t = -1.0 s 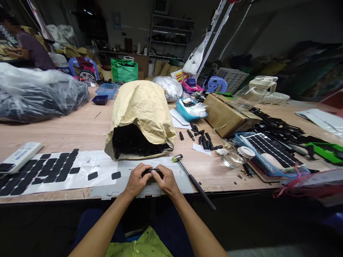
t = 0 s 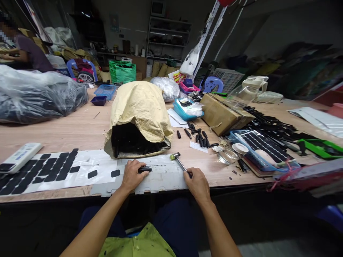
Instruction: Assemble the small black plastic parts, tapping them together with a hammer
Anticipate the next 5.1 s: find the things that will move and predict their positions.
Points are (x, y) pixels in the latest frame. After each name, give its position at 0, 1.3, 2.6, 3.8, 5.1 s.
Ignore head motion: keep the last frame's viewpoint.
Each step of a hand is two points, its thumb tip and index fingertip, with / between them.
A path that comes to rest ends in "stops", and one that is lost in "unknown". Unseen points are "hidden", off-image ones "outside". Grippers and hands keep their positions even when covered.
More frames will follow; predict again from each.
small hammer with black grip: (189, 173) (164, 183) (165, 181) (169, 183) (180, 175)
right hand: (186, 172)/(186, 173) (165, 185)/(160, 173) (166, 183)/(161, 171) (168, 184)/(165, 174) (179, 177)/(176, 168)

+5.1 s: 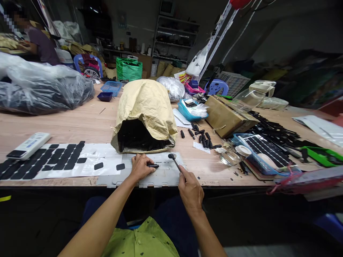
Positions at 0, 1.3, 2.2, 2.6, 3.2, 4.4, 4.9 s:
small hammer with black grip: (182, 173) (184, 177) (192, 170) stops
open beige woven sack: hidden (135, 219) (137, 217) (137, 218) (139, 221) (144, 211) (145, 213)
left hand: (156, 169)/(154, 165) (131, 202)/(134, 192) (131, 199)/(133, 186) unknown
right hand: (183, 174)/(180, 165) (183, 174)/(180, 165) (189, 166)/(187, 160) (186, 174)/(183, 167) (151, 192)/(153, 188) (179, 198)/(178, 198) unknown

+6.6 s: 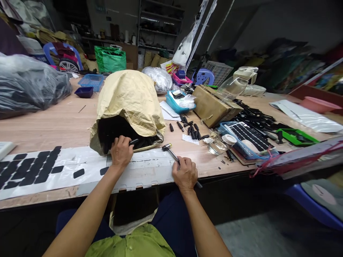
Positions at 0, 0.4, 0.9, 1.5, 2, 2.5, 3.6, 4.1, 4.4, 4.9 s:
small hammer with black grip: (181, 164) (180, 164) (168, 174) (160, 176) (163, 174) (182, 166) (177, 165) (178, 165) (179, 165) (181, 166)
black plastic part: (132, 142) (137, 161) (137, 164) (137, 164) (138, 164) (138, 166) hidden hidden hidden hidden
left hand: (132, 144)/(131, 142) (137, 163)/(137, 160) (138, 167)/(138, 164) stops
right hand: (177, 162)/(178, 157) (177, 160)/(177, 156) (166, 175)/(164, 164) (159, 176)/(153, 165) (160, 172)/(156, 162) (178, 161)/(175, 155) stops

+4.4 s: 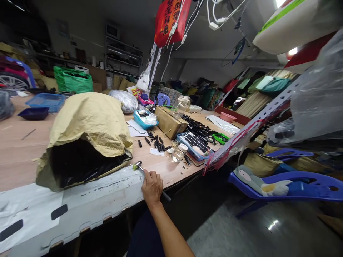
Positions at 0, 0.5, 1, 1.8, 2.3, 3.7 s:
small hammer with black grip: (151, 180) (152, 181) (152, 183) (147, 181) (129, 193) (146, 179)
black plastic part: hidden hidden (100, 168) (104, 186) stops
right hand: (148, 177)/(144, 170) (148, 177)/(145, 170) (148, 177)/(145, 171) (144, 178)/(141, 171) (128, 191)/(121, 183) (142, 174)/(137, 170)

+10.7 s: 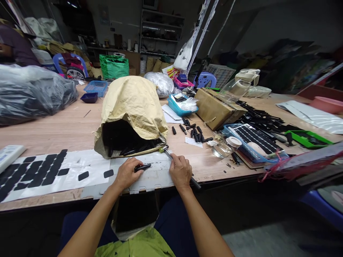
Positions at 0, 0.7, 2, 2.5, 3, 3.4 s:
small hammer with black grip: (178, 166) (178, 169) (173, 172) (182, 170) stops
black plastic part: (142, 167) (142, 166) (142, 166) (142, 166) (142, 166) (150, 226)
left hand: (141, 170)/(143, 167) (141, 168)/(142, 165) (141, 168)/(142, 165) (141, 168)/(141, 166) (142, 169)/(142, 166) (147, 230)/(148, 225)
right hand: (174, 161)/(171, 155) (176, 165)/(173, 158) (170, 167)/(165, 161) (176, 164)/(174, 159) stops

